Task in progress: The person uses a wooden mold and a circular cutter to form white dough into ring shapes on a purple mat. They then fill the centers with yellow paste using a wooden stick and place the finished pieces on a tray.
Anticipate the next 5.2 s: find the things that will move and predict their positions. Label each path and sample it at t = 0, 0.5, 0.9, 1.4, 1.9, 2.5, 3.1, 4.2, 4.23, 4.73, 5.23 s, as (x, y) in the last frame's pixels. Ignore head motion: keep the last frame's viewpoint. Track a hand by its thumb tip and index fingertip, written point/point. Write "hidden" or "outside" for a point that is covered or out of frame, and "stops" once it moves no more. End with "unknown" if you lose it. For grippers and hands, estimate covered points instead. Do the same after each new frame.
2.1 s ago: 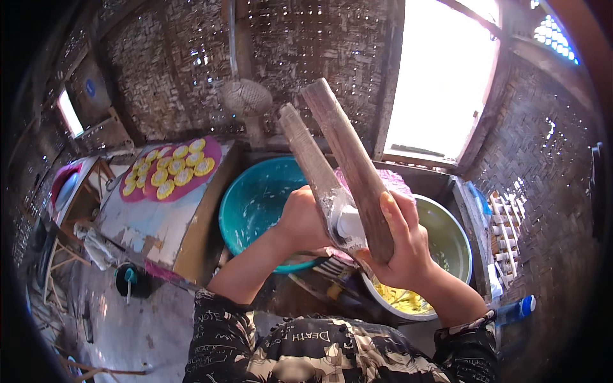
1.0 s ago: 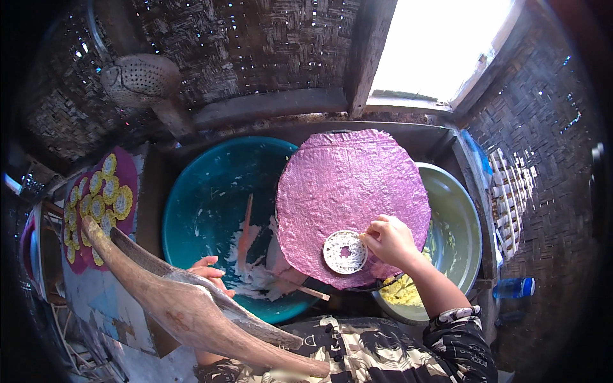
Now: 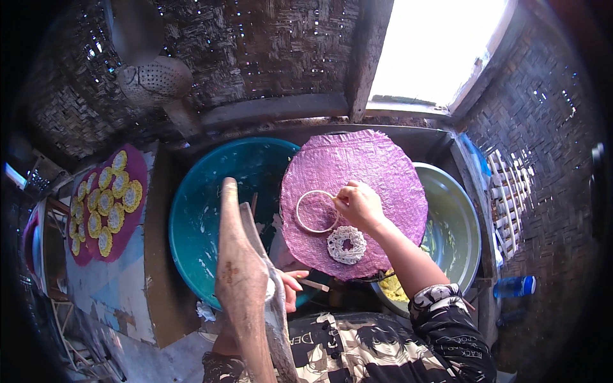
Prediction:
wooden press plunger handle: (241, 282) (285, 279) (293, 281) (212, 285) (258, 282) (191, 339) (407, 257) (369, 256) (368, 256) (375, 253) (344, 242)
wooden press barrel handle: (271, 287) (311, 304) (266, 296) (191, 300) (203, 312) (229, 335) (359, 262) (344, 273) (342, 274) (357, 266) (304, 241)
circular ring cutter: (317, 212) (330, 287) stops
round tray with purple mat: (353, 203) (356, 202) (355, 203) (352, 240) (359, 245) (366, 247) stops
flat wooden dough spatula: (311, 283) (283, 286) (263, 287) (241, 287) hidden hidden (215, 326) stops
left hand: (284, 310)/(298, 290) (323, 313)/(333, 295) (269, 319)/(283, 289) (215, 319)/(200, 284) (250, 273)/(271, 263) (242, 345)/(268, 323) (361, 285)/(363, 254) (232, 191)/(263, 194) (228, 192)/(259, 195) (245, 187)/(273, 198) (220, 191)/(272, 169)
right hand: (338, 201)/(342, 202) (419, 203)/(434, 195) (415, 230)/(413, 220) (424, 258)/(426, 244) (431, 262)/(452, 242) (428, 297)/(430, 297) (428, 340)/(387, 291) (411, 273)/(388, 276) (407, 274)/(386, 277) (412, 277)/(402, 270) (381, 291)/(360, 263)

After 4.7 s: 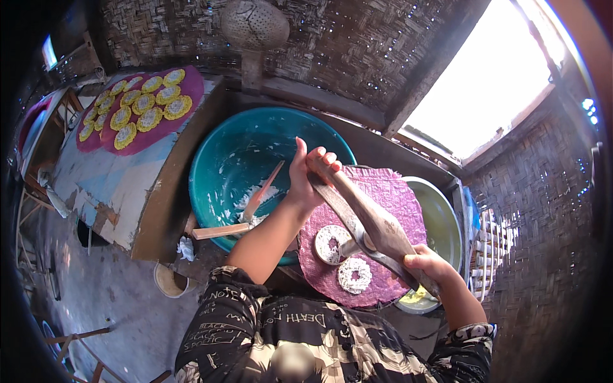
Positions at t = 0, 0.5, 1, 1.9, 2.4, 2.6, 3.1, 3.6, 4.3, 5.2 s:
wooden press plunger handle: (381, 228) (365, 204) (239, 202) (224, 197) (222, 198) (222, 198) (238, 196) (334, 177) (383, 190) (363, 196)
wooden press barrel handle: (362, 236) (333, 192) (269, 223) (257, 214) (255, 213) (255, 213) (271, 214) (306, 180) (366, 197) (351, 205)
circular ring cutter: (332, 244) (332, 244) (329, 245) (330, 245) (331, 244) (334, 242) (335, 206) stops
left hand: (293, 138)/(316, 153) (281, 125)/(324, 132) (259, 202)/(269, 185) (260, 203)/(269, 181) (259, 200)/(267, 179) (259, 200)/(269, 179) (270, 191)/(274, 167) (318, 191)/(313, 172) (304, 116)/(336, 111) (290, 122)/(315, 131)
right hand: (405, 259)/(392, 260) (386, 250)/(366, 232) (350, 239)/(356, 242) (353, 241)/(355, 242) (354, 243)/(355, 243) (354, 243)/(356, 243) (356, 206)/(359, 208) (364, 216)/(340, 236) (407, 207)/(392, 229) (388, 220)/(386, 239)

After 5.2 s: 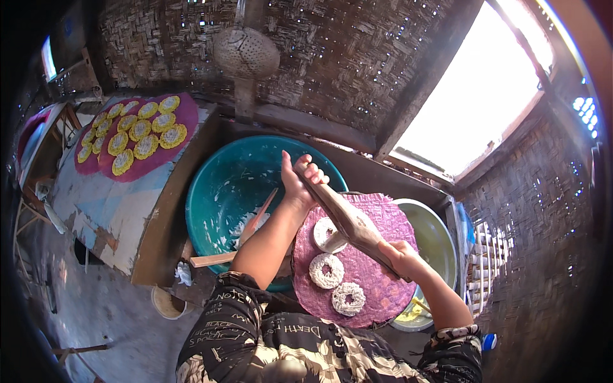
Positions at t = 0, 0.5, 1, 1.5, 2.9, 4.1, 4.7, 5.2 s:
wooden press plunger handle: (354, 222) (351, 188) (210, 233) (183, 242) (244, 257) (204, 277) (135, 261) (153, 253)
wooden press barrel handle: (343, 232) (284, 245) (233, 255) (213, 263) hidden (87, 275) (75, 250) (90, 241)
circular ring cutter: (329, 235) (329, 235) (324, 233) (324, 232) (380, 294) stops
flat wooden dough spatula: (216, 259) (216, 259) (216, 259) (216, 259) (216, 259) (216, 259) (266, 259) (269, 269)
left hand: (282, 151)/(306, 160) (324, 184)/(332, 162) (232, 231)/(234, 215) (219, 233)/(207, 225) (259, 234)/(247, 227) (96, 290)/(88, 245) (100, 267)/(93, 249) (116, 267)/(115, 242)
right hand: (380, 244)/(378, 262) (363, 225)/(361, 225) (344, 235)/(347, 239) (344, 235)/(343, 235) (398, 279)/(411, 255) (270, 288)/(309, 262) (281, 274)/(285, 271) (281, 283)/(287, 283)

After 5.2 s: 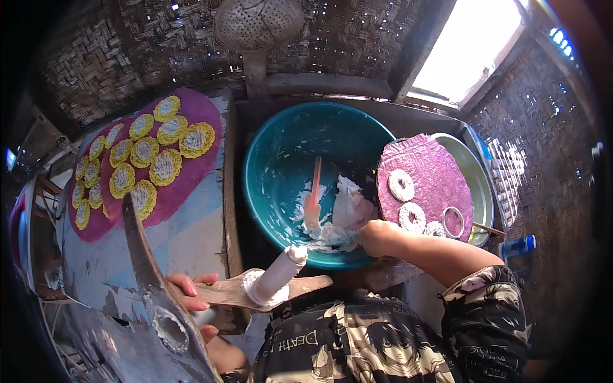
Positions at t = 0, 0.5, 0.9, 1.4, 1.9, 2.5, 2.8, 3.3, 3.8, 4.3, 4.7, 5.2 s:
wooden press plunger handle: (261, 289) (265, 297) (257, 296) (323, 317) (322, 296) (324, 298) (345, 288) (357, 278) (372, 263) (338, 261) (283, 337) (448, 293)
wooden press barrel handle: (170, 327) (169, 326) (195, 309) (335, 288) (285, 258) (321, 257) (314, 252) (360, 205) (322, 220) (274, 212) (127, 365) (337, 312)
flat wooden dough spatula: (350, 239) (347, 240) (404, 214) (437, 261) (433, 305) (427, 254) (447, 267) (427, 174) (412, 213) (376, 231) (358, 205) (325, 244)
left hand: (223, 334)/(203, 307) (222, 328)/(199, 309) (226, 299)/(211, 279) (341, 298)/(336, 263) (310, 273)/(291, 243) (331, 265)/(311, 237) (336, 268)/(306, 230) (365, 226)/(352, 182) (348, 220)/(324, 178) (292, 209)/(276, 181) outside/(159, 357) (389, 305)/(393, 237)
right hand: (369, 247)/(371, 246) (360, 245)/(372, 251) (438, 241)/(425, 237) (463, 241)/(441, 218) (473, 257)/(476, 252) (459, 240)/(444, 212) (422, 291)/(429, 283) (456, 212)/(459, 194) (442, 218)/(456, 206) (418, 236)/(423, 221) (376, 227)/(371, 217) (475, 238)/(432, 317)

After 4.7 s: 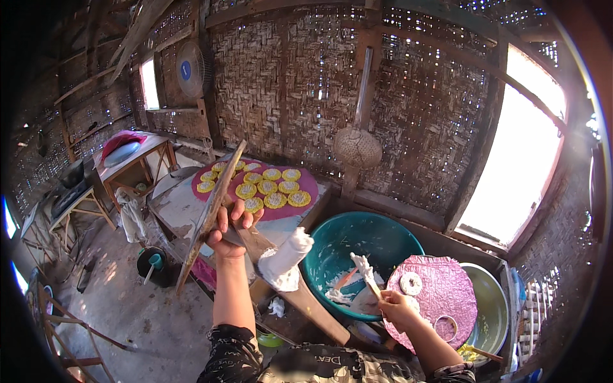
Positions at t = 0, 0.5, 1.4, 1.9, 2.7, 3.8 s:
wooden press plunger handle: (278, 271) (377, 302) (456, 304) (487, 298) (481, 310) (471, 300)
wooden press barrel handle: (213, 213) (310, 238) (422, 318) (466, 301) (467, 317) (457, 304)
flat wooden dough spatula: (372, 282) (335, 294) stops
left hand: (218, 236)/(221, 230) (331, 254)/(345, 227) (422, 333)/(425, 317) (464, 309)/(484, 271) (431, 254)/(448, 260) (418, 236)/(446, 238)
right hand: (376, 302)/(378, 298) (423, 292)/(359, 312) (445, 351)/(465, 326) (496, 346)/(460, 338) (502, 331)/(474, 345) (488, 329)/(471, 333)

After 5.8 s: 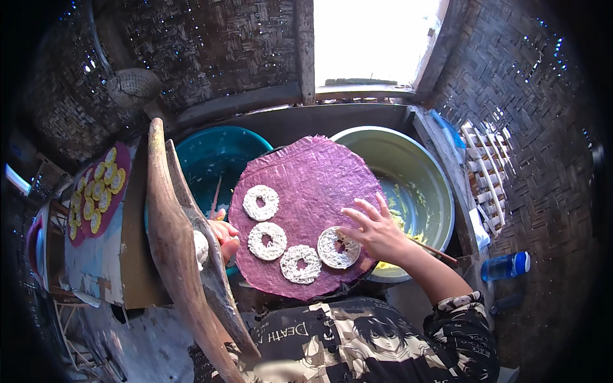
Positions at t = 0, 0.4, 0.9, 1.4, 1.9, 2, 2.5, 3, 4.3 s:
wooden press plunger handle: (174, 249) (173, 245) (171, 250) (169, 251) (170, 256) (169, 258) (291, 187) (332, 179) (310, 202)
wooden press barrel handle: (209, 251) (208, 246) (207, 250) (205, 251) (205, 254) (204, 256) (259, 197) (320, 203) (297, 215)
circular ring cutter: (338, 247) (338, 247) (339, 243) (341, 244) (307, 214) (308, 215) (305, 218) (300, 222) (300, 222)
left hand: (237, 241)/(218, 237) (237, 239)/(218, 235) (235, 242)/(217, 237) (233, 245)/(216, 240) (228, 247)/(212, 239) (227, 248)/(211, 238) (276, 203)/(260, 180) (214, 132)/(246, 111) (203, 149)/(231, 145)
right hand: (364, 238)/(344, 228) (371, 244)/(359, 233) (360, 235)/(363, 235) (362, 232)/(367, 234) (326, 203)/(330, 202) (327, 206)/(331, 205) (335, 223)/(315, 236) (384, 189)/(362, 218) (352, 217)/(358, 232)

